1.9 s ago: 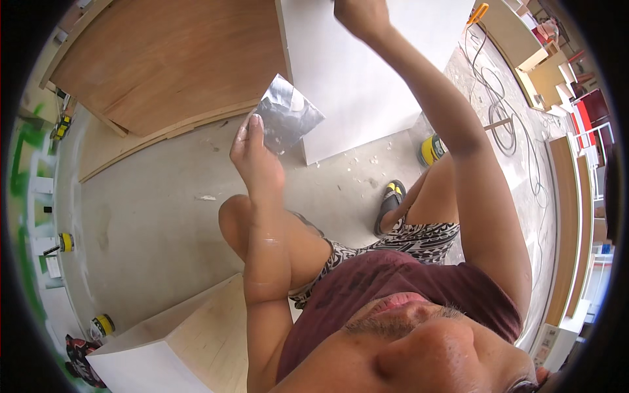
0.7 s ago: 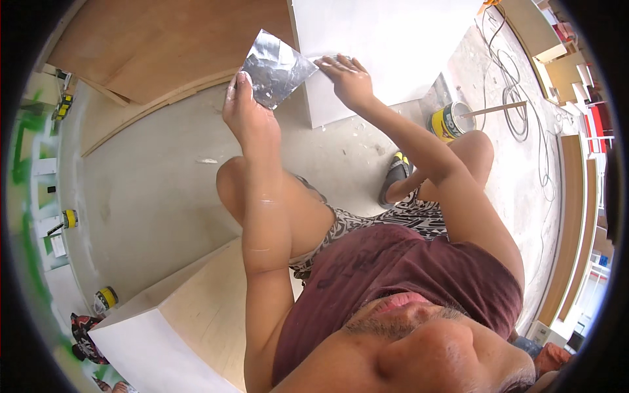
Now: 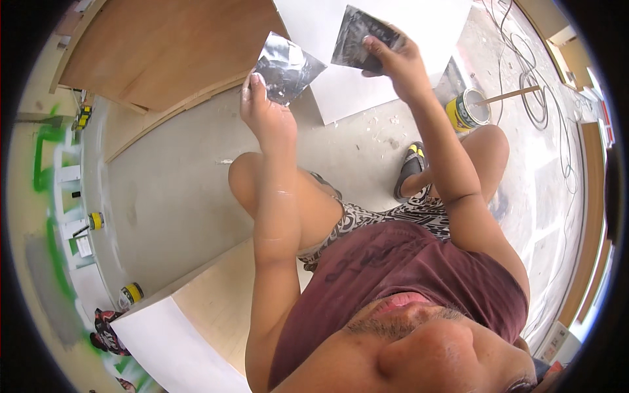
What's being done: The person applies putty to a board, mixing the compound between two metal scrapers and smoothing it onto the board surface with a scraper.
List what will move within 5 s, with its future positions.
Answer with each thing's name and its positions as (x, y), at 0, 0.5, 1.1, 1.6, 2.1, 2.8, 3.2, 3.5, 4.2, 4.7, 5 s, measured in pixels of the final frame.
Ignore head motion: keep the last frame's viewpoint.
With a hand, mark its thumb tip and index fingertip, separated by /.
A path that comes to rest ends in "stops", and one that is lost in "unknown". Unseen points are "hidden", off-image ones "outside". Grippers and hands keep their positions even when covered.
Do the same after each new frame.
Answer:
shiny metal scraper blade: (286, 68) (287, 63) (300, 71) (293, 75) (296, 73) (295, 75) (297, 73) (299, 72) (304, 70) (297, 73) (296, 74)
dark metal scraper blade: (364, 41) (339, 56) (328, 14) outside hidden hidden hidden hidden outside hidden hidden
left hand: (255, 75)/(263, 62) (264, 67)/(271, 54) (275, 72)/(279, 60) (264, 76)/(272, 65) (268, 74)/(275, 63) (264, 78)/(272, 67) (264, 76)/(273, 66) (267, 76)/(275, 65) (274, 71)/(280, 60) (267, 75)/(272, 63) (265, 76)/(272, 64)
right hand: (364, 40)/(362, 29) (339, 52)/(335, 44) outside outside unknown

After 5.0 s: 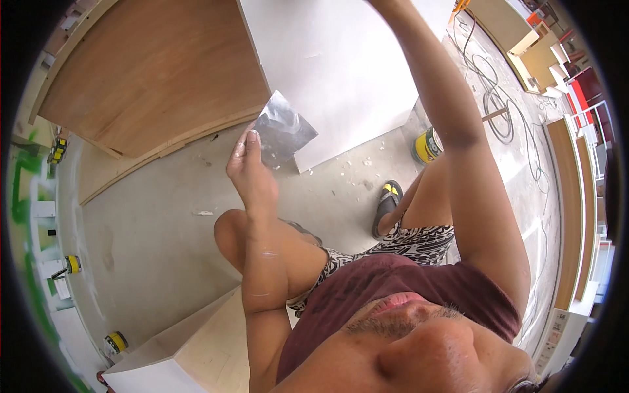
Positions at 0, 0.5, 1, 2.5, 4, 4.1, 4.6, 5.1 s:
shiny metal scraper blade: (281, 130) (281, 129) (278, 130) (279, 126) (289, 133) (293, 132) (293, 133) (275, 127)
dark metal scraper blade: hidden hidden (319, 74) (388, 28) hidden hidden hidden (309, 108)
right hand: outside outside (333, 81)/(316, 69) (387, 35)/(381, 18) (375, 44)/(372, 29) (362, 47)/(359, 30) (379, 45)/(377, 28) (315, 113)/(303, 101)

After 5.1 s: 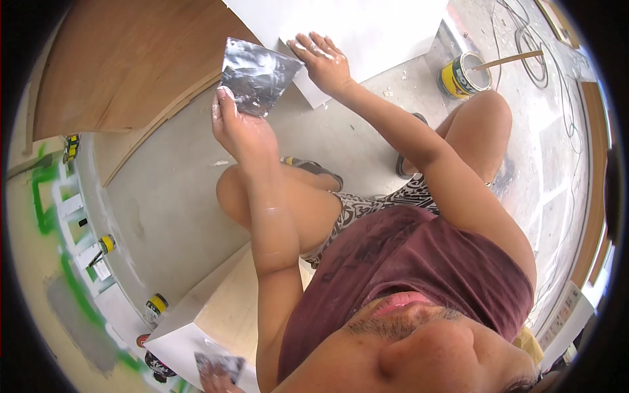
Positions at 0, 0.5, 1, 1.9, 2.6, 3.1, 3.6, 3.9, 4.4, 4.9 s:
shiny metal scraper blade: (255, 77) (260, 74) (282, 77) (292, 83) (294, 78) (285, 61) (356, 42) (416, 109) (418, 139) (376, 117)
dark metal scraper blade: (302, 44) (304, 54) (314, 57) hidden hidden (328, 35) (451, 96) (475, 115) (475, 123) (466, 112)
left hand: (222, 89)/(232, 78) (238, 83)/(239, 70) (267, 78)/(270, 69) (257, 86)/(264, 73) (259, 79)/(265, 69) (271, 64)/(268, 53) (343, 37)/(337, 27) (411, 97)/(406, 79) (433, 134)/(446, 152) (359, 117)/(366, 123)
right hand: (311, 49)/(293, 38) (300, 55)/(286, 40) (316, 43)/(313, 35) outside outside (338, 53)/(331, 25) (455, 99)/(451, 79) (485, 117)/(485, 94) (480, 128)/(469, 117) (461, 124)/(453, 105)

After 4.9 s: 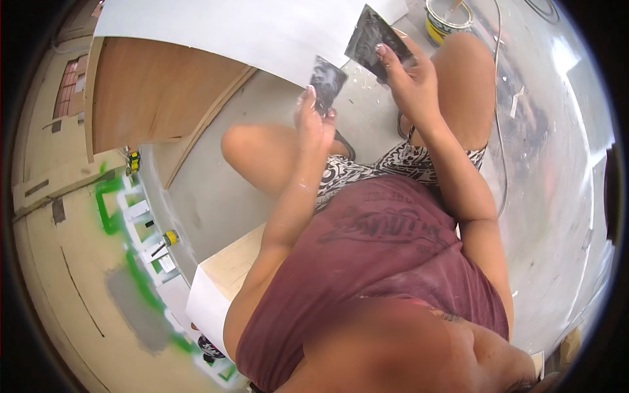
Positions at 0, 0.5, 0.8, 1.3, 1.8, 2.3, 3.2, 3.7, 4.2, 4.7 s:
shiny metal scraper blade: (325, 84) (301, 92) (348, 114) (324, 99) (323, 98) (325, 96) (327, 101) (316, 104) (324, 102) (322, 82)
dark metal scraper blade: (376, 43) (361, 79) (369, 68) (354, 99) (362, 65) (360, 89) (358, 87) (368, 74) (355, 78) (360, 95)
left hand: (309, 88)/(317, 91) (287, 98)/(286, 93) (324, 113)/(322, 105) (306, 98)/(307, 93) (300, 99)/(302, 93) (328, 104)/(325, 89) (329, 109)/(325, 94) (317, 107)/(331, 107) (323, 99)/(333, 100) (308, 83)/(300, 84)
right hand: (368, 55)/(365, 43) (359, 80)/(358, 76) (368, 67)/(369, 60) (354, 102)/(355, 89) (364, 67)/(365, 62) (354, 84)/(357, 78) (351, 86)/(354, 81) (367, 65)/(366, 62) (356, 74)/(357, 64) (352, 88)/(348, 73)

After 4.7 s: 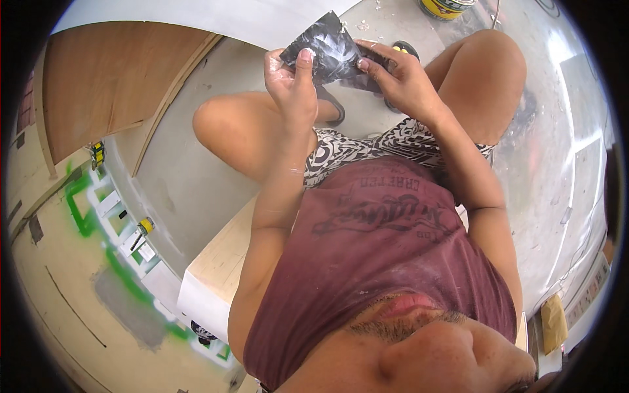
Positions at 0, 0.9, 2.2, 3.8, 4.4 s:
shiny metal scraper blade: (322, 49) (328, 49) (318, 50) (309, 43) (336, 69)
dark metal scraper blade: (370, 69) (374, 28) (357, 41) (368, 48) (372, 43)
left hand: (305, 50)/(294, 51) (310, 52)/(304, 48) (301, 55)/(294, 51) (295, 45)/(289, 39) (308, 62)/(309, 52)
right hand: (362, 60)/(355, 42) (375, 35)/(356, 34) (356, 55)/(350, 43) (370, 50)/(369, 43) (380, 24)/(382, 35)

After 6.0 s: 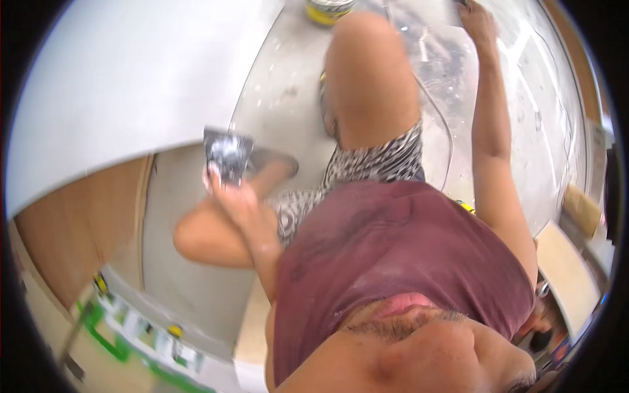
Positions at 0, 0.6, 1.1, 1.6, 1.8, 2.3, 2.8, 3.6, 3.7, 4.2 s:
shiny metal scraper blade: (228, 154) (232, 148) (239, 145) (248, 140) (249, 138) (252, 129) (240, 137) outside outside outside
dark metal scraper blade: (460, 3) outside (380, 2) (326, 1) outside outside outside outside outside outside
left hand: (208, 171)/(206, 166) (212, 158)/(212, 154) (218, 149)/(220, 145) (223, 145)/(225, 142) (224, 146)/(226, 142) (225, 141)/(228, 137) (218, 148)/(220, 142) outside outside outside
right hand: outside/(455, 4) outside/(390, 2) (388, 5)/(393, 4) (334, 6)/(338, 4) (330, 11)/(333, 10) (326, 11)/(328, 9) outside outside outside outside

